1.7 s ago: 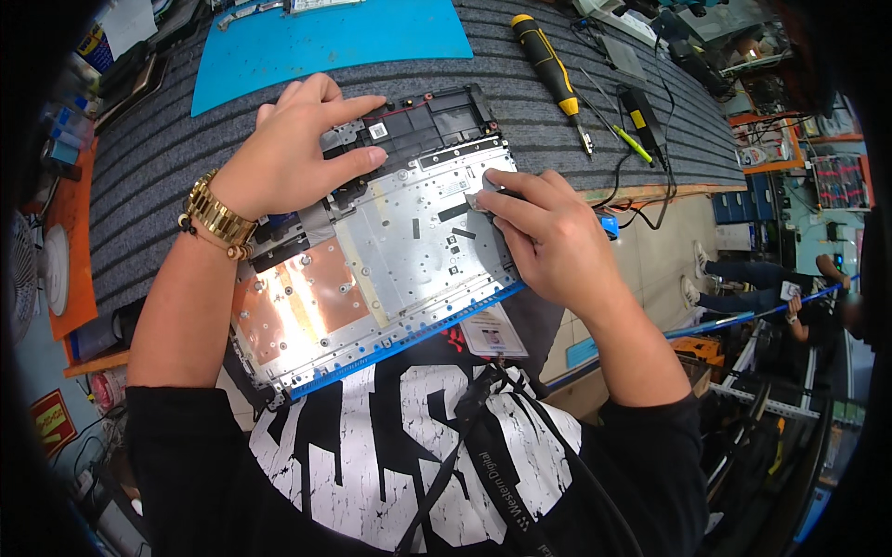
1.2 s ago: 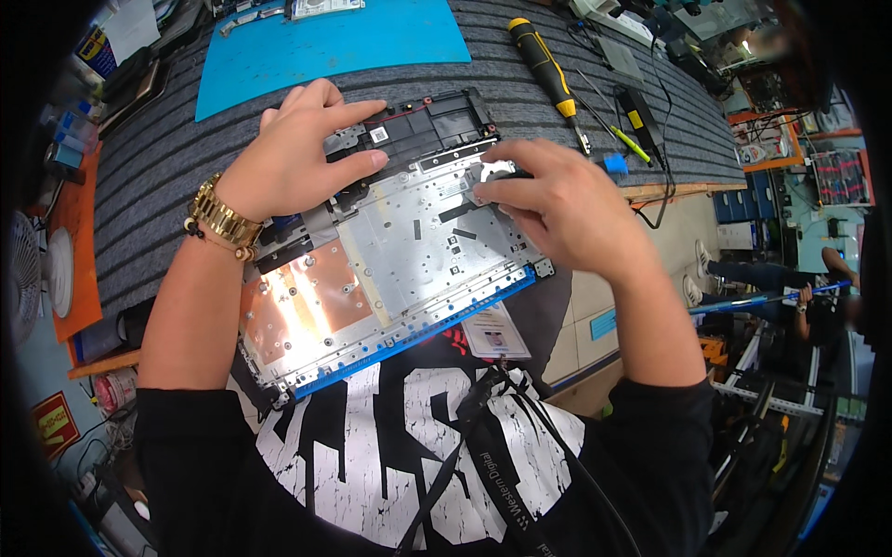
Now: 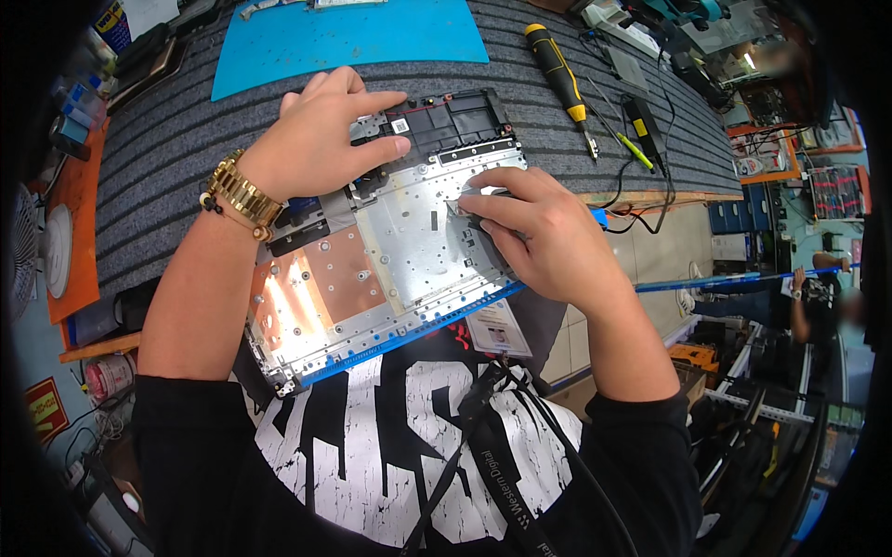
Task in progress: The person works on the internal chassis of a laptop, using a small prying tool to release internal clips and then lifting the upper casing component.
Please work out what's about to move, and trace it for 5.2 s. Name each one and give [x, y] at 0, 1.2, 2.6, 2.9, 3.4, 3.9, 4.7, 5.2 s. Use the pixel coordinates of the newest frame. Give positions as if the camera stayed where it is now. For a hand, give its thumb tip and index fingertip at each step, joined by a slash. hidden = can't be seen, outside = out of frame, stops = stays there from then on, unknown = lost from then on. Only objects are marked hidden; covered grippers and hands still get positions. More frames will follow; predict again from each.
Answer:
laptop upper casing with metal keyboard backplate: [397, 233] [398, 231] [397, 226] [397, 226] [397, 226] [384, 225] outside outside
black utility knife with blue end (prying tool): [516, 203] [504, 179] [624, 151] [616, 110] [614, 117] stops
left hand: [397, 152]/[394, 103] [400, 150]/[396, 103] [371, 67]/[360, 73] [342, 50]/[362, 68] [215, 170]/[214, 160] [234, 247]/[207, 217] outside outside
right hand: [493, 226]/[472, 208] [494, 214]/[467, 200] [603, 147]/[603, 130] [596, 100]/[606, 97] [551, 123]/[560, 105] [510, 165]/[520, 152] outside outside

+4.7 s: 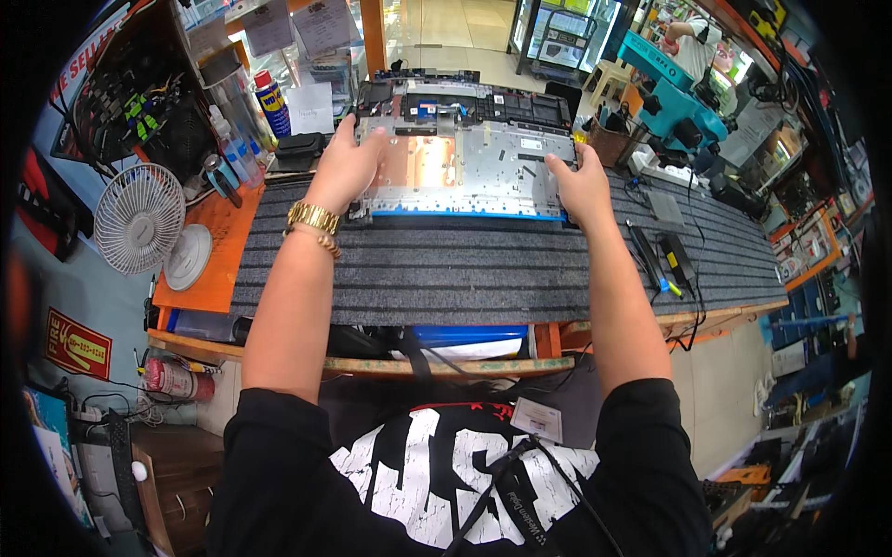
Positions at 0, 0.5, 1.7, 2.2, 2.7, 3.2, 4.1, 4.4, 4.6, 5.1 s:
laptop upper casing with metal keyboard backplate: [466, 150] [460, 120] stops
left hand: [380, 129]/[347, 119] [390, 109]/[353, 98] [369, 120]/[345, 102] [377, 131]/[346, 113] [379, 140]/[349, 120] [374, 145]/[349, 125] [372, 144]/[358, 132] stops
right hand: [546, 157]/[576, 146] [530, 133]/[562, 118] [532, 134]/[560, 117] [526, 135]/[549, 121] [515, 138]/[561, 124] [548, 130]/[570, 126] [476, 172]/[474, 177] [478, 172]/[476, 175] [482, 168]/[478, 174] [503, 159]/[495, 137]

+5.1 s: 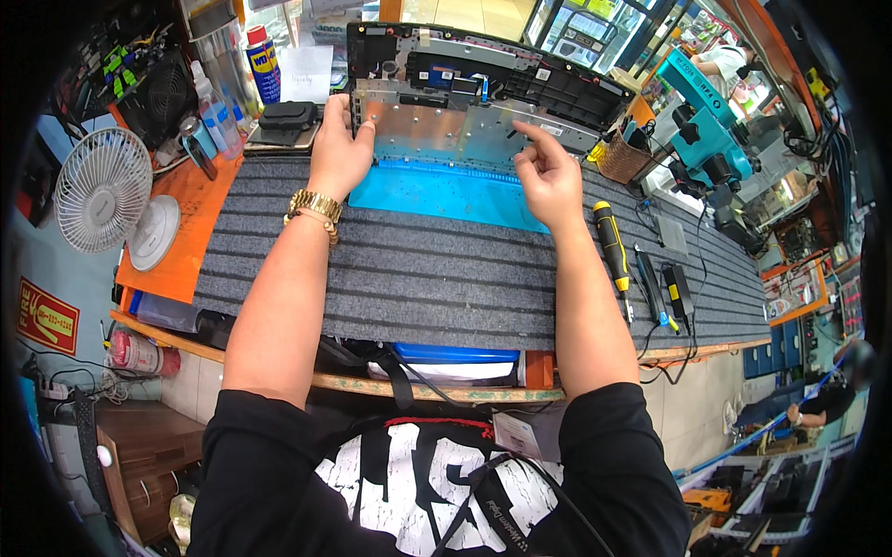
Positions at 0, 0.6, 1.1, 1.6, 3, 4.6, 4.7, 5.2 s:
right hand: [517, 159]/[511, 133] [518, 166]/[506, 147] [513, 177]/[501, 163] [508, 183]/[494, 170] [487, 172]/[476, 163] [545, 167]/[560, 163] [555, 164]/[564, 164] [565, 165]/[568, 163]

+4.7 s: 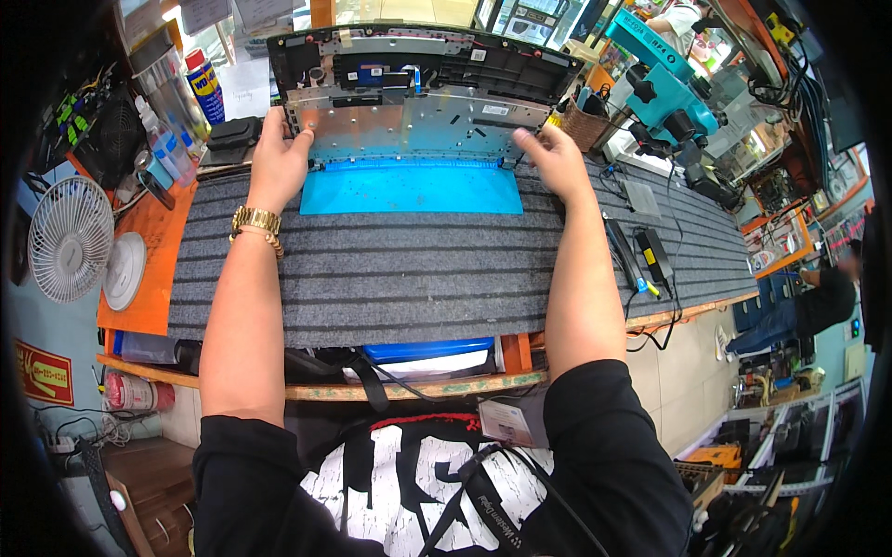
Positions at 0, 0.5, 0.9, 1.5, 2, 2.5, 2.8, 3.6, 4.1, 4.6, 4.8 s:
laptop upper casing with metal keyboard backplate: [415, 97] [418, 93] [417, 99] [417, 103] [414, 88] [420, 92] [419, 94] [394, 84] [347, 118] stops
left hand: [308, 127]/[297, 117] [307, 126]/[293, 103] [310, 131]/[296, 109] [306, 132]/[293, 112] [296, 118]/[285, 97] [300, 120]/[287, 100] [302, 122]/[287, 96] [267, 105]/[255, 73] [202, 118]/[196, 88] stops
right hand: [508, 141]/[519, 141] [519, 141]/[522, 139] [518, 144]/[522, 142] [517, 145]/[523, 144] [527, 131]/[533, 127] [526, 133]/[530, 129] [524, 137]/[528, 132] [516, 136]/[517, 130] [452, 185]/[447, 179] [516, 210]/[517, 207] [506, 212]/[510, 206]

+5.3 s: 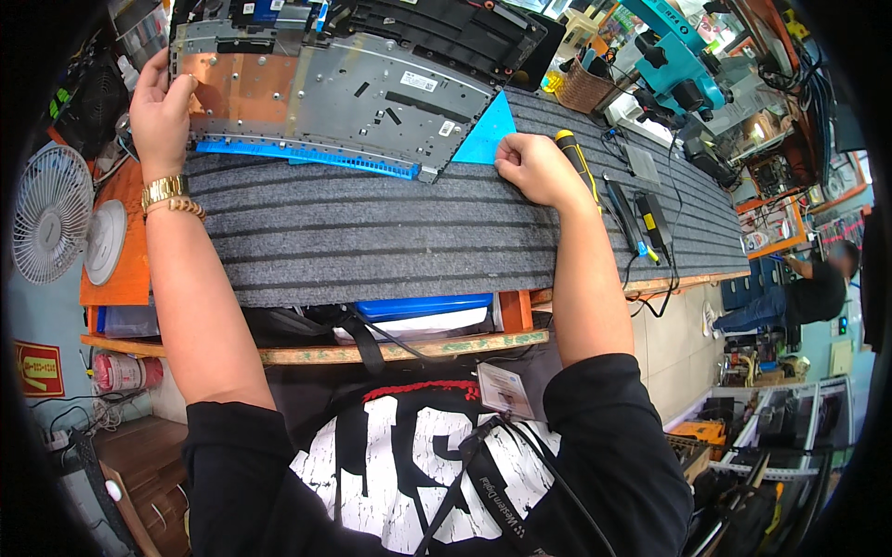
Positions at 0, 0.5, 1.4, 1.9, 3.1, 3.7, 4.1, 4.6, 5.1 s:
laptop upper casing with metal keyboard backplate: [341, 67] [343, 67] [342, 67] [345, 65] [345, 65] [345, 65] [337, 67] [326, 71] [323, 71]
right hand: [501, 168]/[502, 162] [493, 141]/[495, 137] [484, 170]/[484, 165] [496, 135]/[499, 132] [484, 169]/[487, 165] [497, 132]/[499, 129] [557, 111]/[559, 112] [547, 136]/[543, 117] [533, 156]/[524, 130]

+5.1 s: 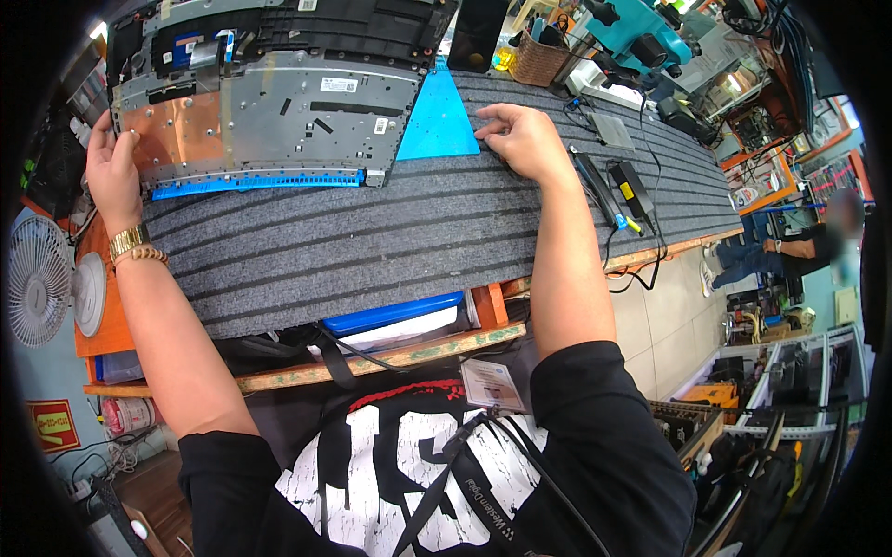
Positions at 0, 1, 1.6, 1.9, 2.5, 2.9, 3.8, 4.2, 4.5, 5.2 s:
laptop upper casing with metal keyboard backplate: [268, 89] [275, 86] stops
left hand: [126, 129]/[119, 110] [130, 126]/[123, 105] [131, 125]/[124, 104] stops
right hand: [492, 140]/[479, 114] [492, 111]/[492, 90] [483, 179]/[481, 167] [480, 179]/[480, 173] [482, 164]/[486, 163] [436, 123]/[442, 121] [465, 175]/[463, 166] [465, 161]/[468, 158] [421, 127]/[428, 122] [496, 108]/[496, 100]

